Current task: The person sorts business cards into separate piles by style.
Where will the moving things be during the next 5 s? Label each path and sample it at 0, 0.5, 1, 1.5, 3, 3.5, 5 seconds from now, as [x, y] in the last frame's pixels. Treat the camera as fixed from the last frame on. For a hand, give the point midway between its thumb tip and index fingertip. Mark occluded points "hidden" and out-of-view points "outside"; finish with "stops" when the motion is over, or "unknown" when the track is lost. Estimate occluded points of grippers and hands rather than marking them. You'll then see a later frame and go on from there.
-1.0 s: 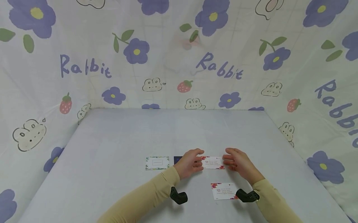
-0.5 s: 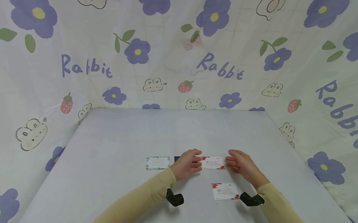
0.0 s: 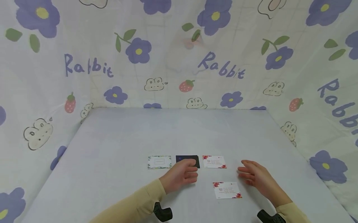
white business card with red flowers: [227, 190] [227, 190] [227, 190] [227, 190] [223, 184] [216, 165] [214, 160]
left hand: [196, 157] [197, 163] [198, 166] [208, 173] [208, 165] [204, 151] [206, 147]
right hand: [239, 156] [249, 166] [249, 168] [243, 172] [240, 168] [230, 152] [224, 148]

